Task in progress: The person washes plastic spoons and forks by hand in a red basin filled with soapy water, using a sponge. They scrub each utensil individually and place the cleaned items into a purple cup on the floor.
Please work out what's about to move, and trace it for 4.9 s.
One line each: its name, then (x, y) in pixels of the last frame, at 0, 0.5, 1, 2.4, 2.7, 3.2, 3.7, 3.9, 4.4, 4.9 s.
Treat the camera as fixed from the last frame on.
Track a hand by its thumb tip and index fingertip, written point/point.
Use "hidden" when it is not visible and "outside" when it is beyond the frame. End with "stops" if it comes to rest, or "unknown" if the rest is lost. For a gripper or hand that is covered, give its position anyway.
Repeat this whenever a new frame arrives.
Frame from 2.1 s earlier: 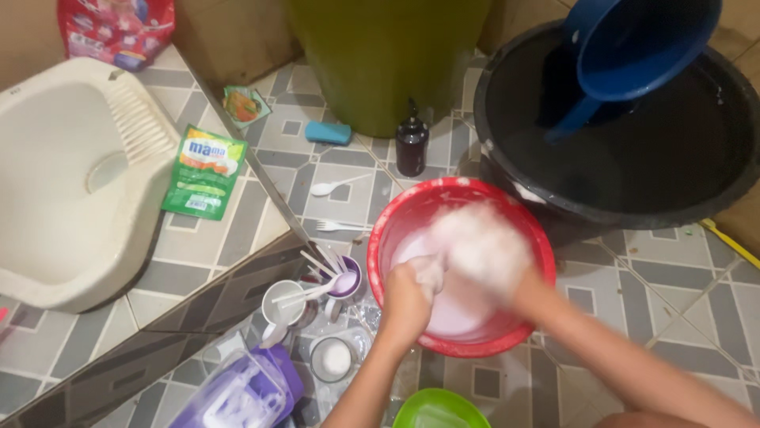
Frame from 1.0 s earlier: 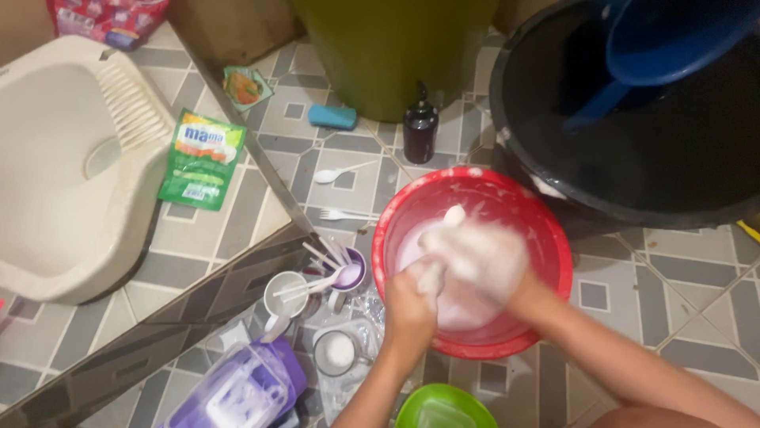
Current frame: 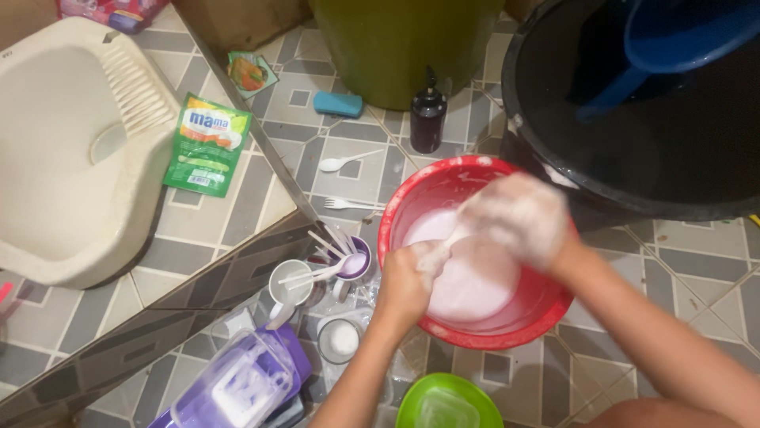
soapy yellow and pink sponge: (493, 212) (501, 211) (496, 208) hidden (470, 236) (480, 225) (490, 213) (495, 208) (478, 233) (468, 233)
cream plastic spoon: (452, 238) (457, 215) (462, 229) (421, 215) (422, 214) (450, 215) (448, 220) (453, 222) (448, 241) (451, 231)
left hand: (444, 249)/(446, 248) (438, 244)/(444, 239) (448, 249)/(451, 244) (402, 250)/(398, 244) (406, 243)/(404, 235) (439, 245)/(440, 239) (436, 246)/(440, 239) (437, 247)/(442, 240) (444, 247)/(448, 241) (444, 269)/(445, 250)
right hand: (481, 234)/(469, 219) (478, 231)/(471, 218) (477, 211)/(471, 202) (424, 269)/(426, 266) (454, 252)/(441, 243) (465, 230)/(453, 204) (475, 224)/(460, 205) (479, 221)/(463, 203) (468, 233)/(459, 216) (477, 243)/(454, 223)

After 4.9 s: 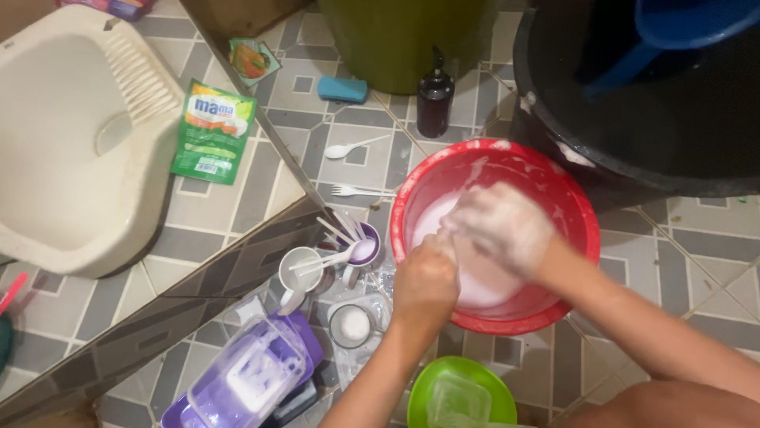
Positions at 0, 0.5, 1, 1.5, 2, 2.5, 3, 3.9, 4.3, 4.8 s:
soapy yellow and pink sponge: (473, 219) (473, 231) (484, 214) (505, 204) (501, 191) (488, 200) (501, 195) (504, 191) (503, 176) (451, 224)
cream plastic spoon: (455, 217) (457, 207) (457, 206) (457, 186) (463, 197) (459, 190) (459, 207) (487, 178) (465, 224) hidden
left hand: (449, 255)/(449, 237) (446, 255)/(450, 242) (446, 243)/(446, 229) (440, 217)/(444, 211) (454, 235)/(451, 220) (442, 228)/(443, 216) (442, 234)/(441, 227) (484, 248)/(483, 255) (455, 251)/(462, 254) (290, 256)/(291, 256)
right hand: (482, 229)/(458, 209) (469, 223)/(463, 208) (473, 223)/(471, 206) (495, 208)/(499, 192) (485, 201)/(474, 185) (490, 196)/(486, 189) (489, 198)/(480, 190) (497, 174)/(484, 173) (490, 160)/(490, 159) (449, 248)/(446, 238)

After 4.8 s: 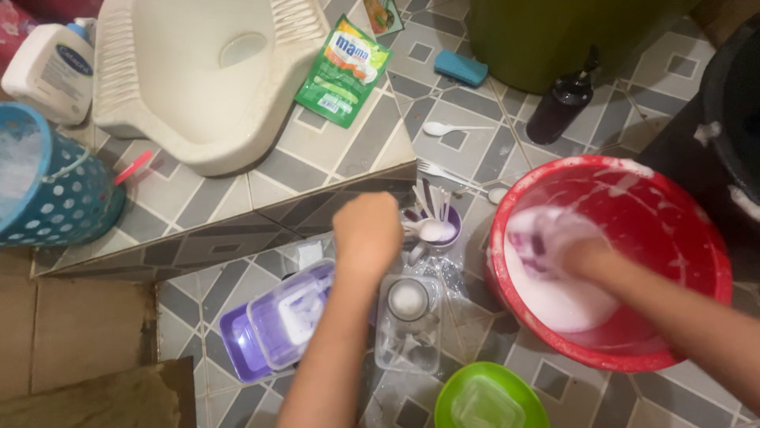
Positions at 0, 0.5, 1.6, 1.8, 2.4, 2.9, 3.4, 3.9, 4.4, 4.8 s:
soapy yellow and pink sponge: (540, 241) hidden hidden (550, 268) (621, 231) (633, 241) (633, 245) (583, 247) (582, 240) (627, 226)
long-handled cream plastic spoon: (475, 185) (475, 185) (517, 72) (582, 90) (657, 200) (675, 228) (692, 255) (701, 242) (709, 230) (678, 243)
left hand: (387, 223)/(387, 224) (479, 176)/(478, 180) (520, 110)/(508, 115) (536, 129)/(526, 147) (582, 220)/(565, 213) (566, 242)/(573, 228) (547, 256)/(555, 250) (538, 258)/(539, 256) (534, 256)/(530, 259) (533, 257)/(533, 257)
right hand: (531, 264)/(530, 253) (537, 300)/(531, 287) (538, 293)/(525, 280) (554, 293)/(536, 277) (598, 225)/(591, 207) (628, 246)/(630, 240) (593, 247)/(582, 246) (568, 251)/(563, 250) (573, 258)/(568, 251) (619, 223)/(611, 214)

